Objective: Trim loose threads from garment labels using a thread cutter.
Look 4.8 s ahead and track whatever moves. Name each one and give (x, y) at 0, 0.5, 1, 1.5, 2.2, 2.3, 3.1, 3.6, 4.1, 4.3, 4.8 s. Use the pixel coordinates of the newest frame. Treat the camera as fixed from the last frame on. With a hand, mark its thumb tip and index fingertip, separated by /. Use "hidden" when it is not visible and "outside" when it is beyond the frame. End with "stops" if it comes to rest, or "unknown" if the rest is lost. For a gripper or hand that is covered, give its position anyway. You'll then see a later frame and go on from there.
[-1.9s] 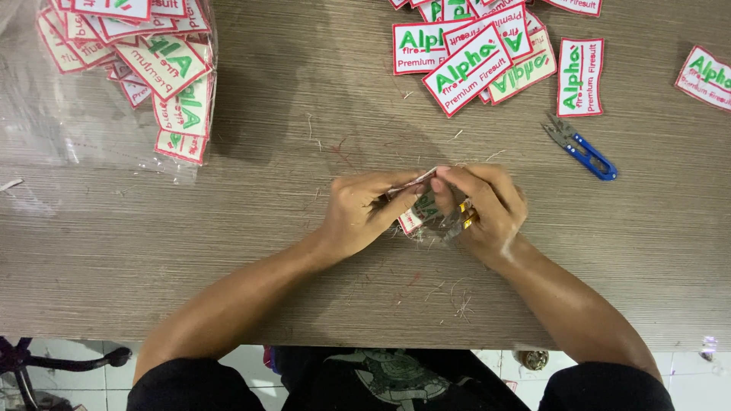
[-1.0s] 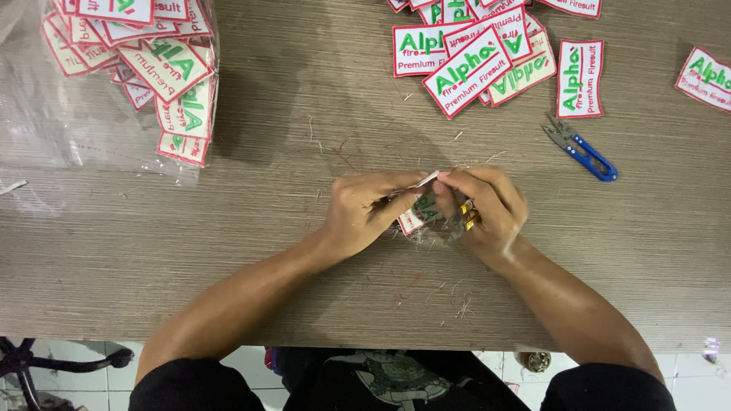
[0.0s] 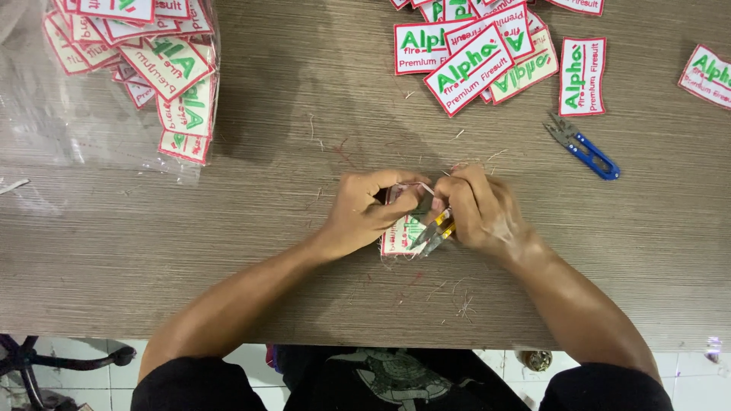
white Alpha label with red border: (405, 223) (413, 217) (412, 218) (413, 221) (410, 196) (411, 199) (411, 195) (413, 204) (419, 196) (421, 198) (434, 183)
yellow thread cutter: (436, 229) (455, 224) (442, 222) (431, 212) (466, 192) (465, 194) (450, 207) (446, 211) (440, 201) (517, 151) (492, 192)
left hand: (417, 194)/(423, 189) (421, 196)/(417, 140) (409, 190)/(410, 134) (410, 193)/(413, 134) (405, 172)/(400, 122) (405, 182)/(407, 132) (405, 174)/(381, 160) (419, 186)/(399, 176) (421, 179)/(400, 174) (398, 173)/(375, 167) (421, 175)/(420, 161)
right hand: (440, 193)/(442, 193) (440, 188)/(447, 189) (431, 182)/(434, 182) (439, 185)/(434, 183) (428, 171)/(431, 166) (425, 174)/(429, 169) (430, 177)/(435, 177) (436, 182)/(440, 187) (445, 175)/(447, 180) (514, 130)/(519, 140) (458, 170)/(471, 154)

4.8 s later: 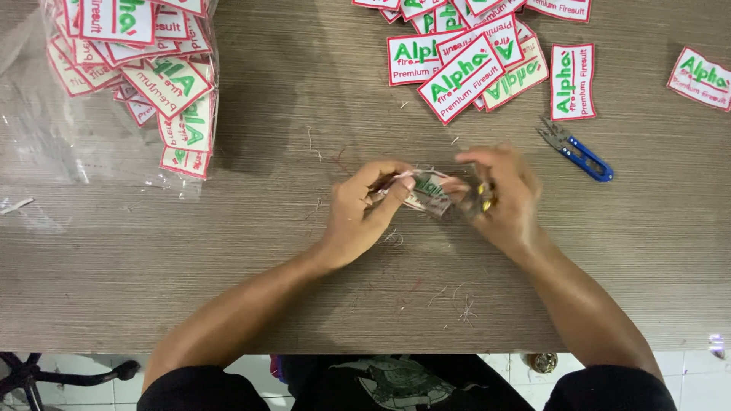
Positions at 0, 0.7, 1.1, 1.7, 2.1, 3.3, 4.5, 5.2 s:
white Alpha label with red border: (424, 191) (447, 165) (431, 152) (435, 156) (447, 166) (438, 168) (433, 180) (419, 216)
yellow thread cutter: (482, 198) (467, 201) (466, 194) (453, 206) (465, 194) (467, 202) (489, 173) (464, 199)
left hand: (411, 183)/(410, 170) (413, 181)/(415, 171) (413, 186)/(417, 179) (407, 198)/(423, 191) (412, 194)/(420, 189) (405, 177)/(420, 171) (403, 183)/(408, 159) (414, 186)/(416, 182)
right hand: (448, 177)/(460, 161) (447, 168)/(465, 158) (424, 188)/(429, 177) (426, 200)/(432, 191) (440, 193)/(447, 181) (431, 176)/(433, 162) (461, 159)/(459, 166) (434, 193)/(433, 191)

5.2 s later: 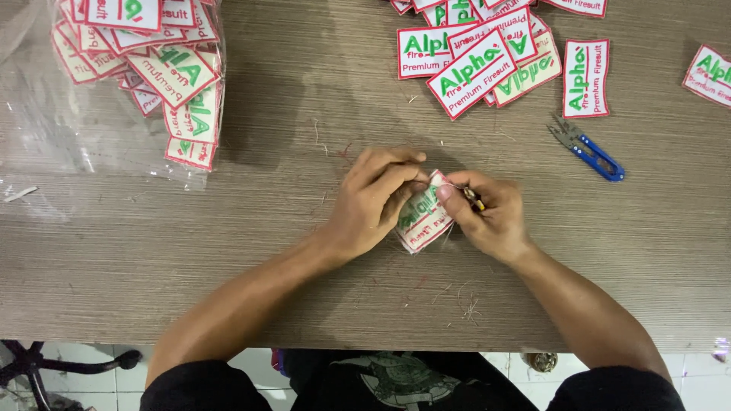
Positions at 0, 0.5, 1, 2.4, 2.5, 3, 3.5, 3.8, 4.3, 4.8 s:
white Alpha label with red border: (426, 213) (440, 187) (442, 168) (442, 194) (435, 224) (433, 231) (441, 235) (439, 232) (447, 236) (446, 224)
yellow thread cutter: (472, 198) (506, 173) (494, 187) (502, 170) (490, 182) (470, 186) (463, 193) (459, 200) (450, 199) (465, 184)
left hand: (422, 183)/(424, 179) (426, 197)/(424, 166) (423, 189)/(435, 180) (441, 219)/(450, 182) (433, 203)/(447, 185) (429, 206)/(435, 197) (424, 205)/(428, 202) (424, 204)/(429, 204) (432, 209)/(423, 206) (425, 189)/(444, 167)
right hand: (442, 191)/(440, 189) (471, 165)/(465, 171) (452, 181)/(456, 177) (458, 169)/(457, 158) (448, 185)/(449, 173) (445, 194)/(445, 168) (439, 203)/(443, 186) (439, 201)/(444, 189) (440, 206)/(441, 198) (448, 193)/(445, 195)

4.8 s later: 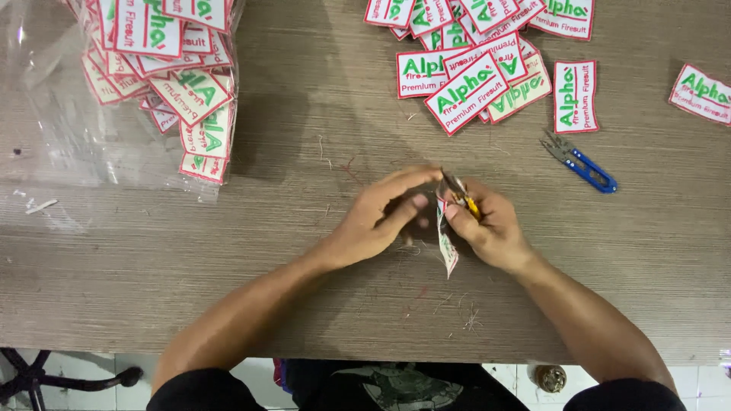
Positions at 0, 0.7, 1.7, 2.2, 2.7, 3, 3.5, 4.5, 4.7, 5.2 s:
white Alpha label with red border: (445, 235) (411, 141) (415, 166) (425, 169) (428, 179) (424, 176) (430, 184) (414, 186) (417, 187) (422, 191)
yellow thread cutter: (463, 196) (491, 176) (478, 212) (445, 226) (536, 167) (473, 229) (446, 221) (452, 234) (464, 218) (514, 197)
left hand: (423, 201)/(441, 180) (382, 166)/(384, 161) (421, 196)/(421, 178) (428, 199)/(425, 195) (425, 210)/(420, 207) (428, 207)/(421, 206) (425, 218)/(412, 225) (429, 206)/(430, 202) stops
right hand: (447, 206)/(444, 208) (469, 176)/(470, 186) (445, 191)/(444, 181) (442, 211)/(440, 196) (509, 157)/(509, 165) (453, 206)/(452, 199) (456, 195)/(456, 190) (454, 209)/(437, 198) (452, 200)/(453, 193) (478, 171)/(475, 168)

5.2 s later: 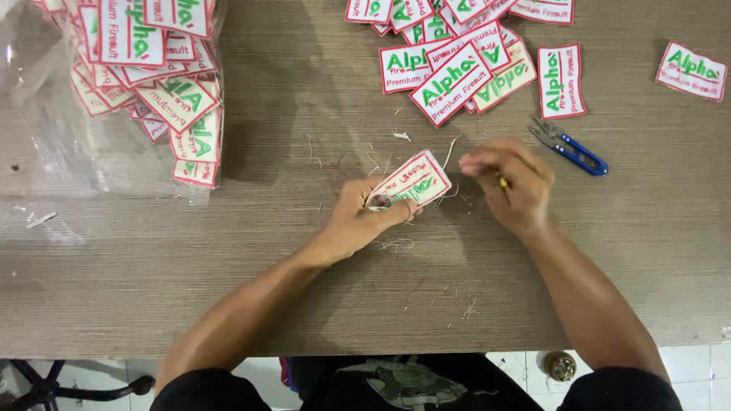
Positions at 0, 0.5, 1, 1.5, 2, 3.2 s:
white Alpha label with red border: (410, 185) (404, 184) (403, 180) (409, 194) (429, 175) (408, 200)
yellow thread cutter: (503, 186) (443, 224) (441, 218) (460, 179) (485, 162) (458, 190)
left hand: (417, 202)/(418, 199) (412, 203)/(413, 194) (419, 209)/(415, 202) (406, 185)/(408, 176) (356, 144)/(352, 115) (409, 192)/(421, 187)
right hand: (465, 163)/(463, 160) (442, 199)/(436, 194) (441, 190)/(445, 185) (430, 187)/(446, 187) (455, 162)/(474, 184) (425, 198)/(444, 203)

